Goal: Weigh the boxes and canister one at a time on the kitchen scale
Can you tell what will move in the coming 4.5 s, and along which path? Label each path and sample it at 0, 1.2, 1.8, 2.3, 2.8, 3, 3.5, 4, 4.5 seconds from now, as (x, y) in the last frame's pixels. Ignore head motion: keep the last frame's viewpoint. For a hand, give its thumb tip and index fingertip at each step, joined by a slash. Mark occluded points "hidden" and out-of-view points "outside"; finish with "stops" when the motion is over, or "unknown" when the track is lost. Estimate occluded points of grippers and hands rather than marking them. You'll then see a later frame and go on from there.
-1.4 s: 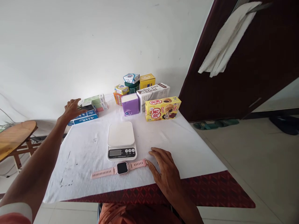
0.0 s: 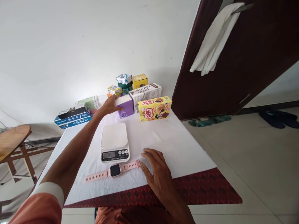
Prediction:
purple tissue pack: (125, 106) (108, 132) (68, 131) (68, 128) (67, 125) stops
yellow biscuit box: (155, 109) (155, 109) (155, 109) (155, 109) (155, 109) (155, 109) (155, 109) (157, 109) (118, 121)
left hand: (121, 110)/(119, 100) (105, 143)/(98, 117) (70, 135)/(61, 130) (70, 131)/(62, 127) (74, 124)/(48, 117) (91, 112)/(76, 100) (150, 106)/(142, 93) (152, 113)/(150, 105) (113, 124)/(107, 116)
right hand: (142, 160)/(141, 155) (139, 164)/(140, 155) (138, 165)/(140, 155) (138, 164)/(140, 155) (141, 160)/(139, 156) (141, 160)/(140, 155) (145, 161)/(142, 156) (144, 161)/(141, 157) (142, 160)/(140, 156)

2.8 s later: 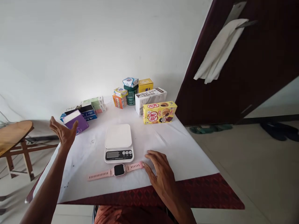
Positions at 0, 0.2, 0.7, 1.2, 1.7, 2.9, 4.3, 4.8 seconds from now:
yellow biscuit box: (159, 113) (159, 113) (159, 113) (162, 112) (126, 121) (97, 117) (96, 114) (95, 113)
left hand: (81, 121)/(57, 113) (99, 110)/(86, 98) (157, 109)/(149, 96) (157, 116)/(156, 108) (122, 123)/(115, 115) (92, 121)/(89, 115) (95, 116)/(92, 108) (115, 108)/(113, 100)

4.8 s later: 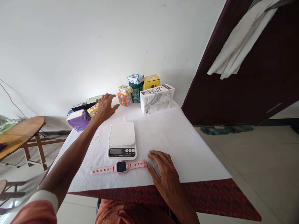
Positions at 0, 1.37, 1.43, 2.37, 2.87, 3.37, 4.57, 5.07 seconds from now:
white Super Meal box: (157, 99) (152, 101) (148, 101) (127, 116) (111, 128) (83, 135) hidden (82, 124)
left hand: (118, 105)/(117, 97) (146, 104)/(138, 97) (141, 104)/(133, 98) unknown

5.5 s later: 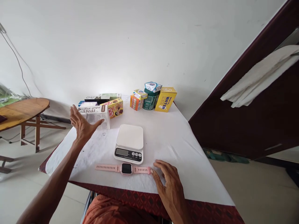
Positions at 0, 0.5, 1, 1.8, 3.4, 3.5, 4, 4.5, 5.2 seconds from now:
white Super Meal box: (95, 116) (95, 116) (93, 116) (87, 117) stops
small yellow soap box: (140, 94) (140, 94) (140, 94) (140, 94) hidden (141, 96) (140, 96) (141, 119) (137, 136)
left hand: (104, 121)/(74, 104) (100, 119)/(83, 107) (92, 117)/(83, 110) (84, 123)/(81, 117) (124, 127)/(123, 119) (124, 127)/(123, 119) (122, 124)/(124, 121) (119, 122)/(123, 122) (122, 122)/(126, 123)

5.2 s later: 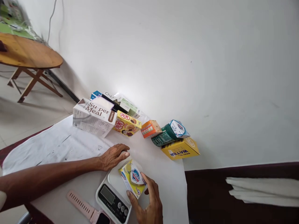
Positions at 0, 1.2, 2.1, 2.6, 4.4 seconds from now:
small yellow soap box: (133, 178) (144, 126) (130, 111) (132, 113) (132, 113)
blue and white soap box: (179, 129) (179, 129) (179, 129) (173, 128) (130, 175)
left hand: (128, 154)/(130, 153) (122, 154)/(118, 159) (123, 155)/(121, 159) (122, 154)/(121, 159) (122, 150)/(119, 156)
right hand: (132, 191)/(141, 175) (140, 135)/(153, 127) (126, 117)/(138, 115) (161, 125)/(176, 124) (125, 192)/(136, 173)

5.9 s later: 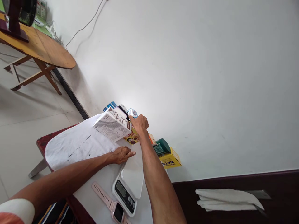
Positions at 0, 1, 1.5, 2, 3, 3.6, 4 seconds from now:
small orange box: (152, 139) (147, 140) (146, 143) (151, 169) (148, 160) (129, 141) (129, 141)
left hand: (135, 153)/(129, 158) (135, 152)/(129, 158) (135, 152)/(128, 158) (135, 152)/(129, 158) (121, 193)/(123, 172) (123, 198)/(127, 179) (127, 193)/(130, 176)
right hand: (130, 116)/(135, 118) (146, 137)/(155, 139) (147, 142)/(151, 145) (155, 171)/(159, 168) (149, 163)/(157, 156) (129, 141)/(136, 135) (139, 146)/(147, 140)

